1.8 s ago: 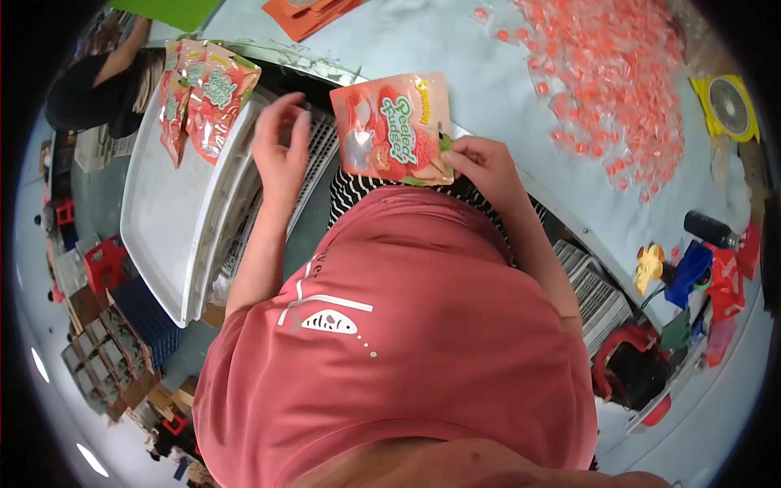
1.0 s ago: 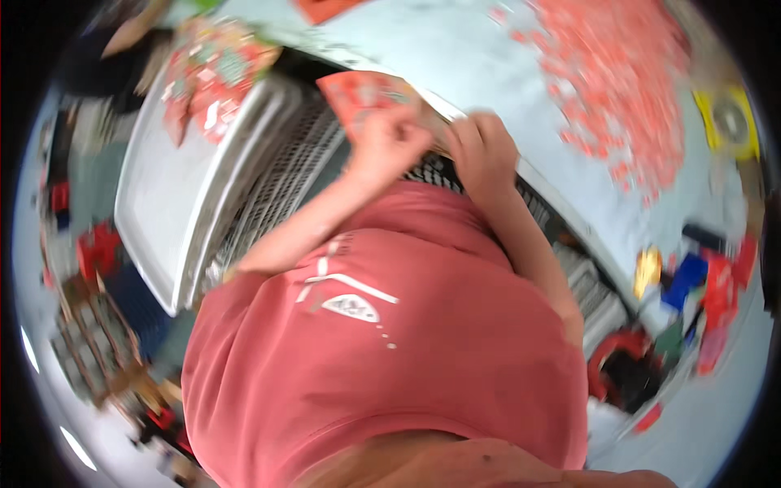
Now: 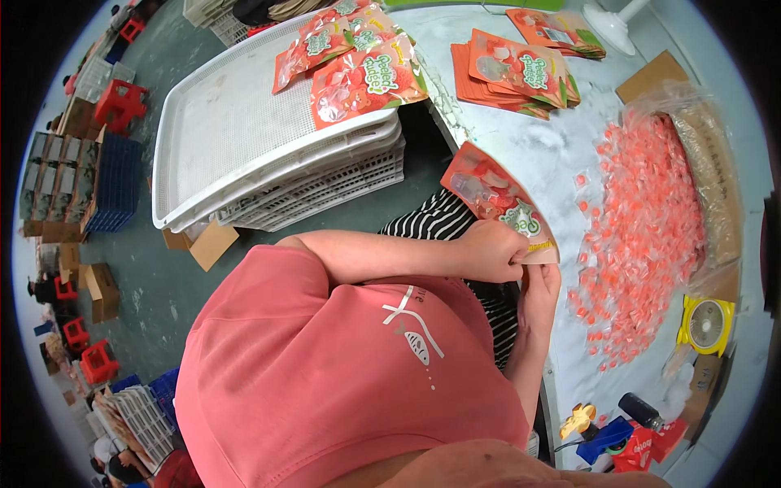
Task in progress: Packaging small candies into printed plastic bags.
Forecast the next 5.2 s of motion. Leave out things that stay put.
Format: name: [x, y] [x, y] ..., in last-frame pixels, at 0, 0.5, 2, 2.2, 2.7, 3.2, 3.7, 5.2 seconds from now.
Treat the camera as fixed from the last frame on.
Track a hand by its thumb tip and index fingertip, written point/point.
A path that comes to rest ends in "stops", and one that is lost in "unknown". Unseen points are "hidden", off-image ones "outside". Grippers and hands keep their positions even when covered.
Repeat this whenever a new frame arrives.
printed orange candy pouch: [500, 203] [530, 221] [492, 248] [486, 246] [495, 252] [491, 244] [490, 271] [441, 227]
filled orange candy pouch: [310, 49] [310, 49] [336, 11] [334, 10] [337, 4] [334, 22] stops
left hand: [515, 269]/[506, 261] [510, 293]/[505, 284] [315, 39]/[318, 31] [314, 41]/[320, 30] [323, 38]/[327, 18] [402, 33]/[408, 12] [484, 294]/[516, 279] [431, 232]/[450, 233]
right hand: [531, 252]/[527, 238] [517, 246]/[524, 228] [511, 246]/[502, 231] [507, 245]/[496, 230] [515, 251]/[505, 238] [477, 260]/[490, 235] [468, 299]/[482, 278] [565, 219]/[574, 207]

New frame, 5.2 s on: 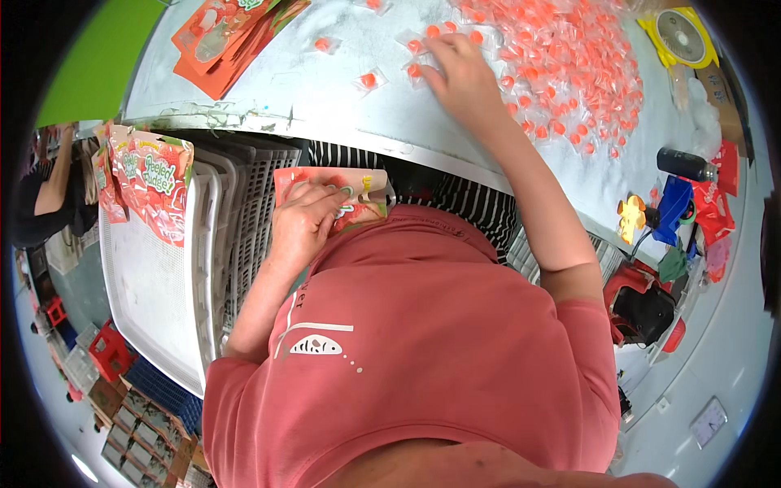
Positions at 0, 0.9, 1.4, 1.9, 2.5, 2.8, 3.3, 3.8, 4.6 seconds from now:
handful of wrapped red candies: hidden hidden [336, 54] [323, 56] [323, 56] [323, 56] [323, 56] [316, 50] [321, 45]
left hand: [330, 209]/[344, 193] [340, 209]/[349, 197] [335, 211]/[344, 197] [342, 206]/[353, 192] [342, 207]/[352, 196] [346, 203]/[358, 193] [347, 205]/[358, 192] [346, 206]/[356, 194] [352, 204]/[360, 196]
right hand: [431, 61]/[427, 41] [353, 79]/[361, 34] [341, 26]/outside [486, 39]/[469, 22] [466, 44]/[458, 27] [458, 84]/[458, 61] [453, 79]/[458, 60] [322, 51]/[335, 20] [524, 113]/[525, 96]

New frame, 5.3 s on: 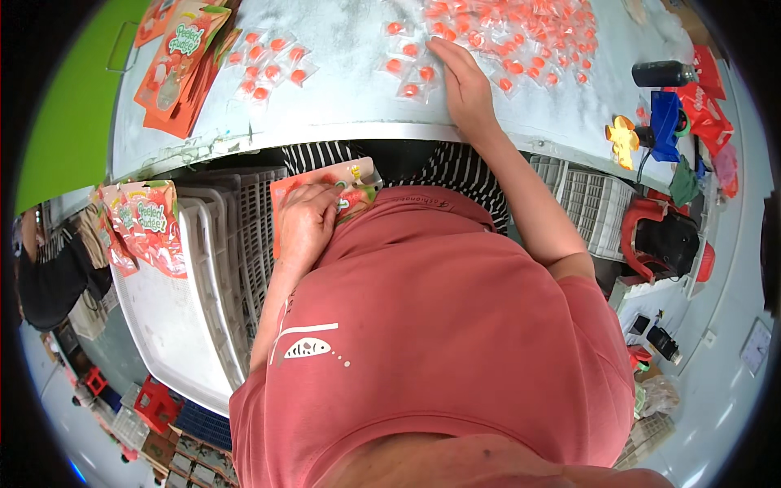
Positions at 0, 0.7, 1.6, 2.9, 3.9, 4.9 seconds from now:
printed orange candy pouch: [323, 195] [322, 193] [324, 192] [324, 190] [269, 179] [256, 106]
handful of wrapped red candies: [411, 71] [393, 64] [329, 83] [329, 83] [301, 62] [304, 24]
left hand: [333, 201]/[339, 191] [333, 200]/[339, 191] [334, 197]/[337, 188] [334, 198]/[339, 187] [259, 191]/[253, 182] [257, 113]/[251, 99]
right hand: [447, 67]/[430, 49] [396, 75]/[387, 53] [480, 44]/[474, 22] [363, 87]/[370, 41] [310, 74]/[306, 67] [280, 58]/[281, 46]

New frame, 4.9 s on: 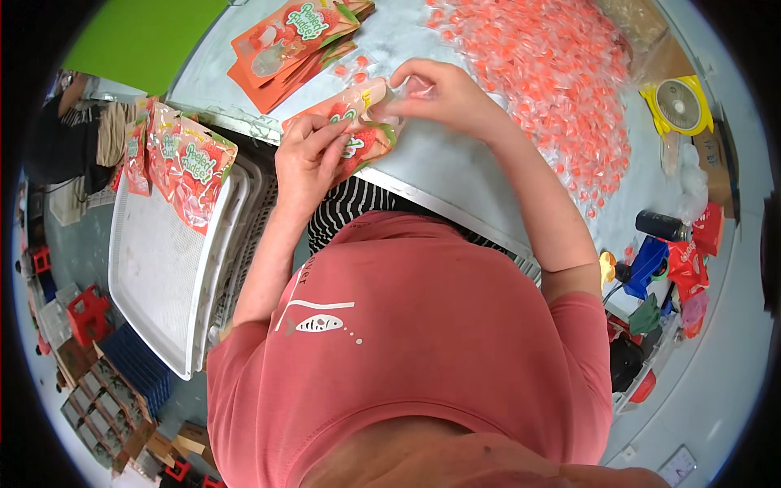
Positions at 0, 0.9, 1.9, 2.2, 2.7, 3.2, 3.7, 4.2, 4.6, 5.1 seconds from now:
printed orange candy pouch: [347, 132] [362, 134] [359, 146] [285, 157] [283, 156] [326, 156] [366, 132] [365, 128] [364, 128] [373, 129]
handful of wrapped red candies: [353, 70] [353, 70] [353, 70] [355, 86] [346, 93] [396, 71] [419, 64] [421, 64] stops
left hand: [344, 138]/[346, 124] [357, 138]/[358, 124] [328, 154]/[327, 142] [268, 180]/[264, 173] [269, 176]/[264, 168] [308, 159]/[306, 148] [352, 130]/[352, 116] [350, 125]/[350, 110] [349, 125]/[349, 110] [357, 128]/[357, 113]
right hand: [390, 110]/[393, 96] [426, 46]/[407, 56] [466, 57]/[451, 34] [337, 119]/[343, 65] [342, 108]/[342, 99] [391, 49]/[388, 48] [399, 53]/[404, 44] [380, 76]/[389, 76] [376, 69]/[393, 76] [421, 21]/[402, 41]

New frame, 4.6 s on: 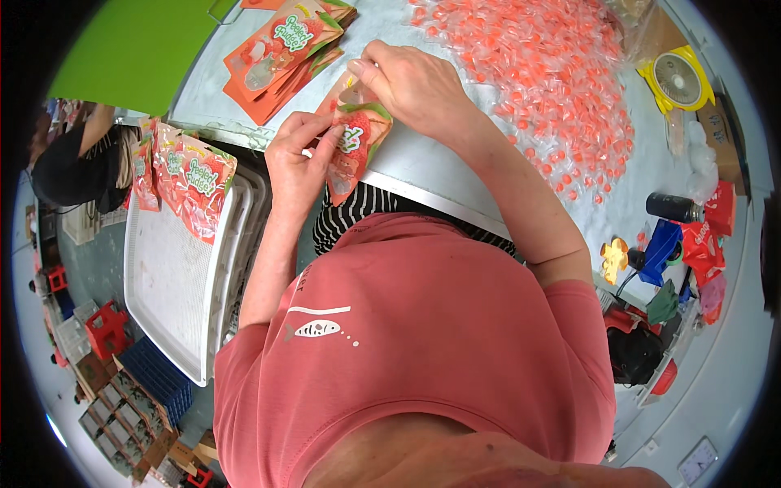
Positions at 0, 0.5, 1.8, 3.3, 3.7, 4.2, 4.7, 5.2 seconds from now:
printed orange candy pouch: [353, 131] [362, 131] [381, 170] [419, 197] [427, 195] [434, 203] [314, 219] [146, 221]
left hand: [339, 129]/[338, 114] [346, 131]/[344, 117] [345, 142]/[348, 118] [378, 154]/[385, 151] [412, 163]/[417, 156] [426, 174]/[432, 173] [288, 202]/[300, 199] [114, 218]/[121, 210]
right hand: [356, 72]/[376, 77] [393, 20]/[380, 41] [410, 181]/[392, 167] [449, 196]/[457, 185] [453, 177]/[462, 169] [449, 191]/[461, 186] [356, 203]/[360, 196] [288, 74]/[287, 60]

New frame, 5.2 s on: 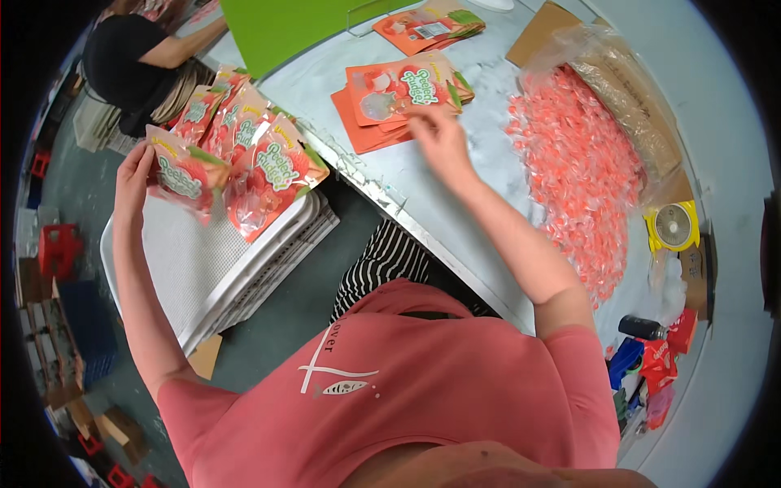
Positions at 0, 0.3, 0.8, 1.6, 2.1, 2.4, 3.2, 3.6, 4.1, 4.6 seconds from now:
printed orange candy pouch: [183, 174] [215, 131] [199, 145] stops
printed orange candy pouch: [403, 89] [405, 92] [420, 143] [408, 164] [353, 208] [386, 221] [441, 260] [451, 260] [447, 262] [429, 235]
printed orange candy pouch: hidden hidden hidden [439, 189] [443, 75] [424, 90] stops
left hand: [150, 147]/[159, 144] [191, 117]/[189, 107] [396, 164]/[400, 149] [440, 169]/[430, 155] [348, 208]/[351, 211] [398, 229]/[396, 221] [466, 256]/[466, 248] [479, 265]/[467, 251] [468, 255]/[453, 256] [466, 258]/[455, 259]
right hand: [408, 125]/[411, 111] [450, 103]/[461, 106] [469, 161]/[463, 163] [441, 190]/[444, 187] [471, 92]/[491, 73] [454, 144]/[460, 134] [480, 273]/[474, 269] [476, 272]/[476, 268] [472, 260]/[476, 266] [470, 266]/[474, 256]

